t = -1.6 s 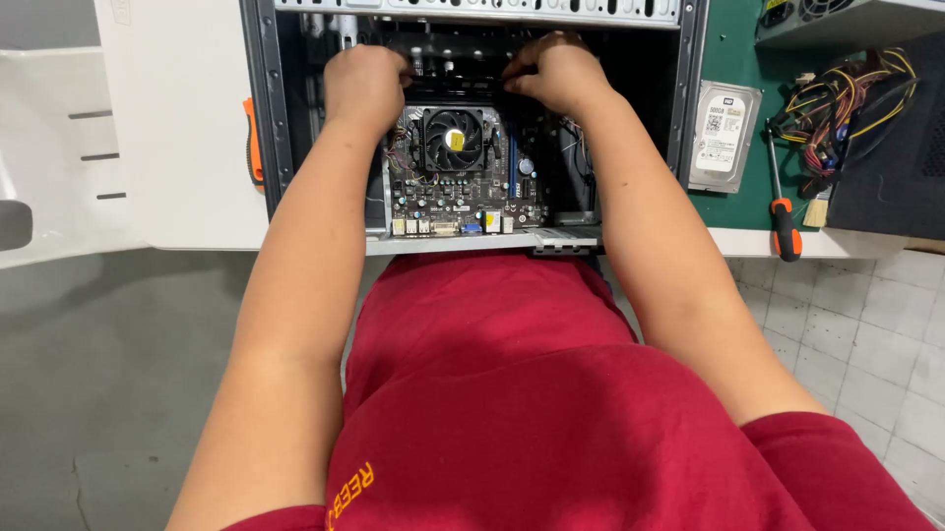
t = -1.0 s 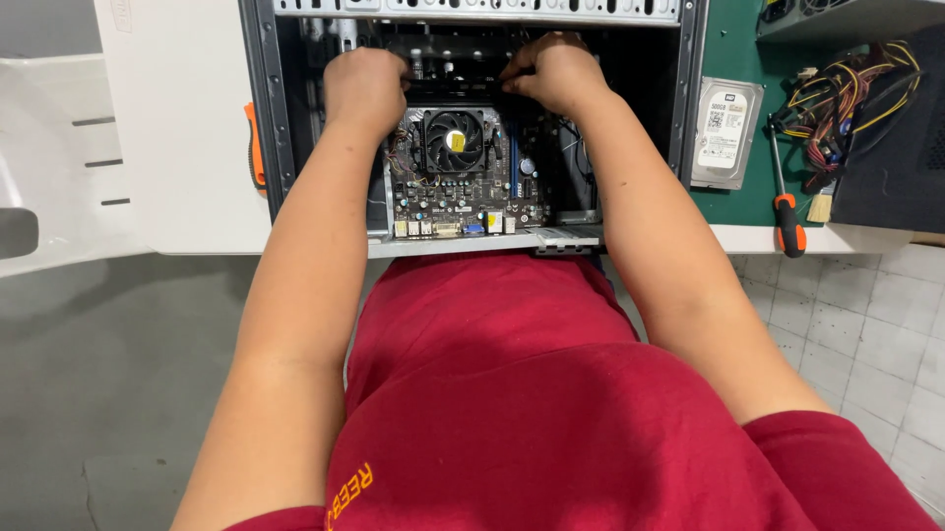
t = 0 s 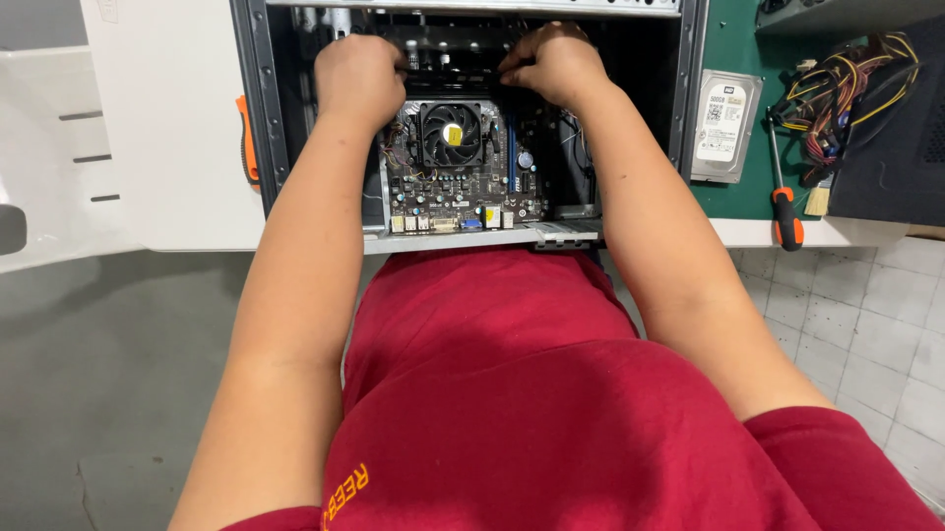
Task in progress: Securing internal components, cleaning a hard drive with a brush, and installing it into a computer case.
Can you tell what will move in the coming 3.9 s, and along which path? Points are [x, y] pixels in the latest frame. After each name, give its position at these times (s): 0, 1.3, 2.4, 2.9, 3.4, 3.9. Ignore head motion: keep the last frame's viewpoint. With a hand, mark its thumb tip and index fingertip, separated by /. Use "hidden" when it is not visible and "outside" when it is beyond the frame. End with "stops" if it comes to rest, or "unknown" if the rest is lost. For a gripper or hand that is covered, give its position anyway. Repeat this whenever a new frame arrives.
left hand: [388, 76]/[398, 75] [399, 76]/[396, 77] [403, 77]/[387, 77] [406, 92]/[366, 89] [417, 97]/[364, 94] [414, 97]/[358, 81]
right hand: [506, 82]/[501, 69] [498, 83]/[494, 76] [499, 77]/[507, 62] [499, 83]/[523, 93] [500, 89]/[522, 104] [505, 81]/[508, 97]

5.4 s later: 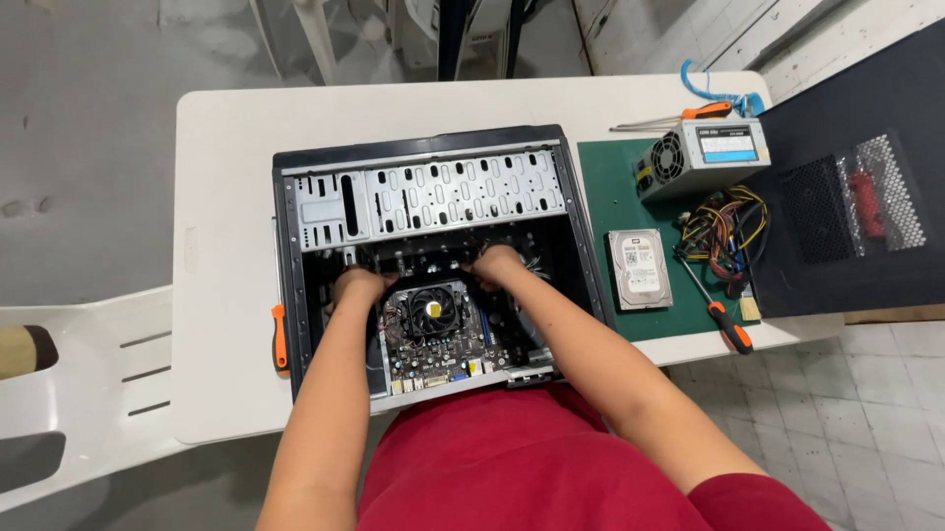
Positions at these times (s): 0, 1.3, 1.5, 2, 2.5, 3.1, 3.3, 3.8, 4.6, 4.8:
blue and yellow brush: [740, 277] [740, 277] [740, 277] [740, 277] [740, 277] [740, 277] [740, 277] [740, 277] [740, 277] [739, 251]
bundle of thin case wires: hidden hidden hidden [493, 262] [517, 264] [515, 264] [517, 264] [511, 261] [503, 255] [503, 255]
left hand: [396, 285]/[366, 285] [395, 284]/[353, 276] [396, 281]/[361, 281] [396, 277]/[376, 285] [408, 275]/[382, 284] [427, 279]/[410, 268] [454, 273]/[440, 262] [601, 267]/[597, 250] [659, 273]/[651, 258] [651, 282]/[641, 269]
right hand: [466, 267]/[479, 276] [471, 265]/[475, 259] [463, 261]/[478, 262] [501, 255]/[503, 249] [542, 262]/[537, 255] [544, 264]/[541, 261] [539, 272]/[537, 266] [700, 263]/[700, 255] [721, 294]/[723, 290] [741, 288]/[750, 273]

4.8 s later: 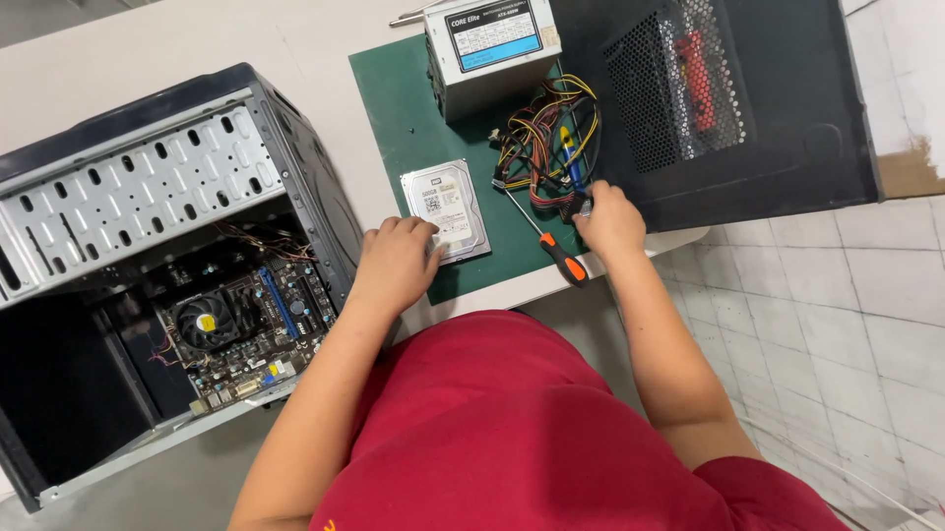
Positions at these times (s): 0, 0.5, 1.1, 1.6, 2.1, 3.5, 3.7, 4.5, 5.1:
hard drive with white label: [446, 212] [450, 213] [442, 212] [451, 200] [442, 223] [371, 203] [373, 199] [381, 209] [382, 218]
blue and yellow brush: [574, 173] [578, 185] [629, 241] [602, 148] [529, 202] [486, 296] [450, 292] [453, 220] [477, 207]
left hand: [439, 250]/[434, 233] [476, 195]/[428, 165] [493, 245]/[419, 193] [451, 239]/[435, 188] [425, 270]/[437, 201] [320, 255]/[372, 196] [335, 256]/[373, 196] [347, 268]/[385, 203] [342, 276]/[390, 209]
right hand: [580, 219]/[592, 196] [573, 234]/[595, 211] [649, 263]/[644, 249] [524, 194]/[518, 176] [460, 230]/[460, 222] [408, 272]/[418, 261] [366, 276]/[366, 254] [393, 237]/[396, 231] [411, 184]/[412, 182]

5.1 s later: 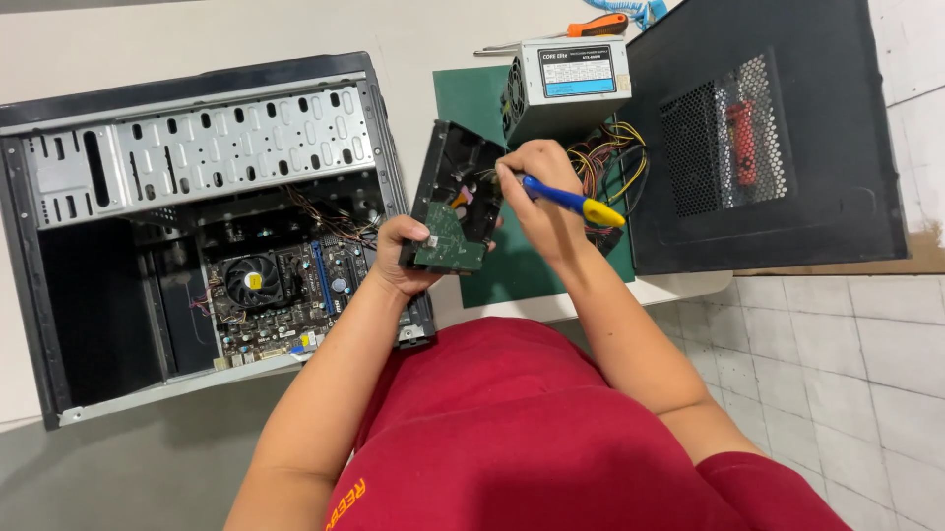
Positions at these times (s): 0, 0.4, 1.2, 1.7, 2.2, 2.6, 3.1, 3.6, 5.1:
blue and yellow brush: [555, 196] [551, 222] [572, 195] [567, 174] [575, 191] [571, 196] [548, 207] [577, 197] [537, 264]
left hand: [424, 235]/[474, 186] [429, 241]/[476, 206] [438, 244]/[484, 207] [438, 240]/[479, 212] [442, 240]/[482, 206] [424, 241]/[477, 195] [429, 206]/[476, 190] [414, 191]/[466, 191] [438, 186]/[470, 174]
right hand: [502, 165]/[502, 164] [464, 195]/[474, 178] [504, 148]/[508, 136] [477, 185]/[482, 172] [515, 158]/[516, 145] [507, 186]/[506, 178] [471, 174]/[471, 162] [507, 215]/[504, 204] [449, 251]/[445, 241]

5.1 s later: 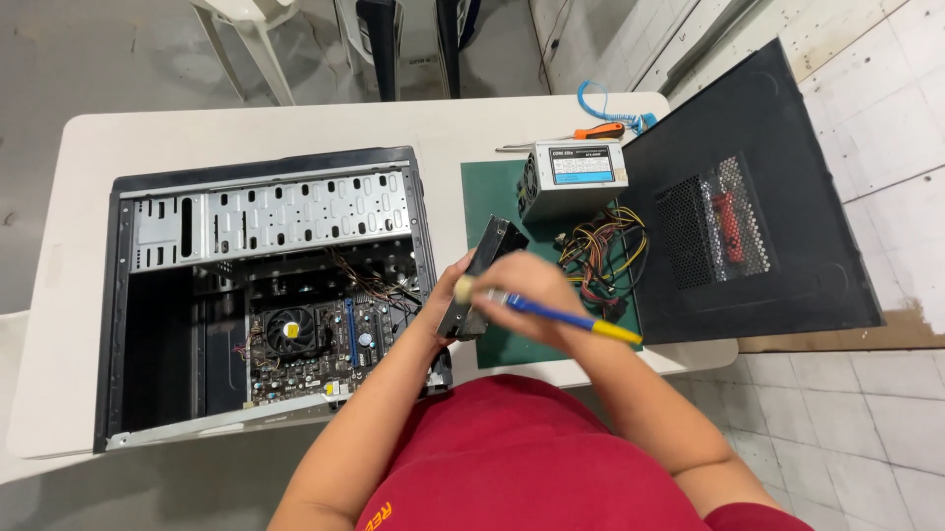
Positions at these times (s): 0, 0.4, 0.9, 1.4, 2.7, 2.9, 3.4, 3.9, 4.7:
hard drive with white label: [484, 274] [487, 307] [504, 317] [497, 310] [499, 316] stops
blue and yellow brush: [549, 313] [651, 247] [636, 261] [610, 271] [614, 308] [616, 281] [614, 276] [620, 268] [629, 317]
left hand: [464, 252]/[491, 244] [492, 317]/[494, 252] [510, 367]/[529, 258] [501, 353]/[513, 254] [502, 360]/[528, 266] stops
right hand: [474, 299]/[472, 290] [568, 221]/[582, 205] [553, 261]/[556, 249] [544, 271]/[544, 265] [534, 312]/[531, 306] [547, 286]/[545, 281] [552, 277]/[550, 276] [550, 281]/[547, 281] [534, 325]/[529, 319]

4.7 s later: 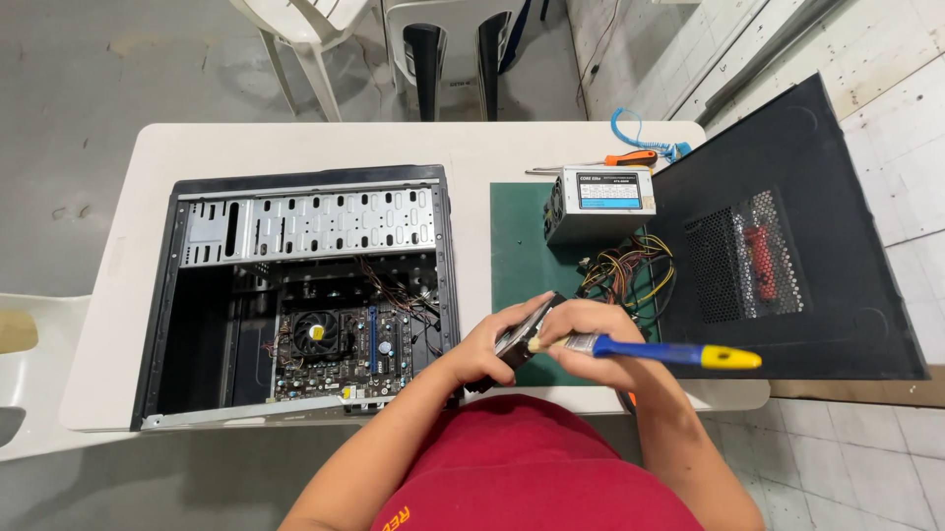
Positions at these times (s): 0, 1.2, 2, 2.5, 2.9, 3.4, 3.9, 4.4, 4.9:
blue and yellow brush: [644, 351] [631, 324] [632, 312] [636, 326] [641, 330] [641, 338] [639, 319] [620, 311] [650, 299]
left hand: [514, 382]/[551, 290] [511, 384]/[550, 292] [510, 388]/[548, 295] [511, 386]/[550, 296] [511, 389]/[549, 299] [511, 387]/[548, 294] [512, 386]/[549, 299] [510, 389]/[547, 296] [489, 365]/[539, 278]
right hand: [547, 350]/[543, 344] [560, 310]/[560, 307] [568, 309]/[566, 309] [561, 320]/[558, 316] [557, 327]/[556, 322] [542, 354]/[538, 350] [546, 339]/[546, 340] [565, 311]/[560, 313] [579, 298]/[576, 289]

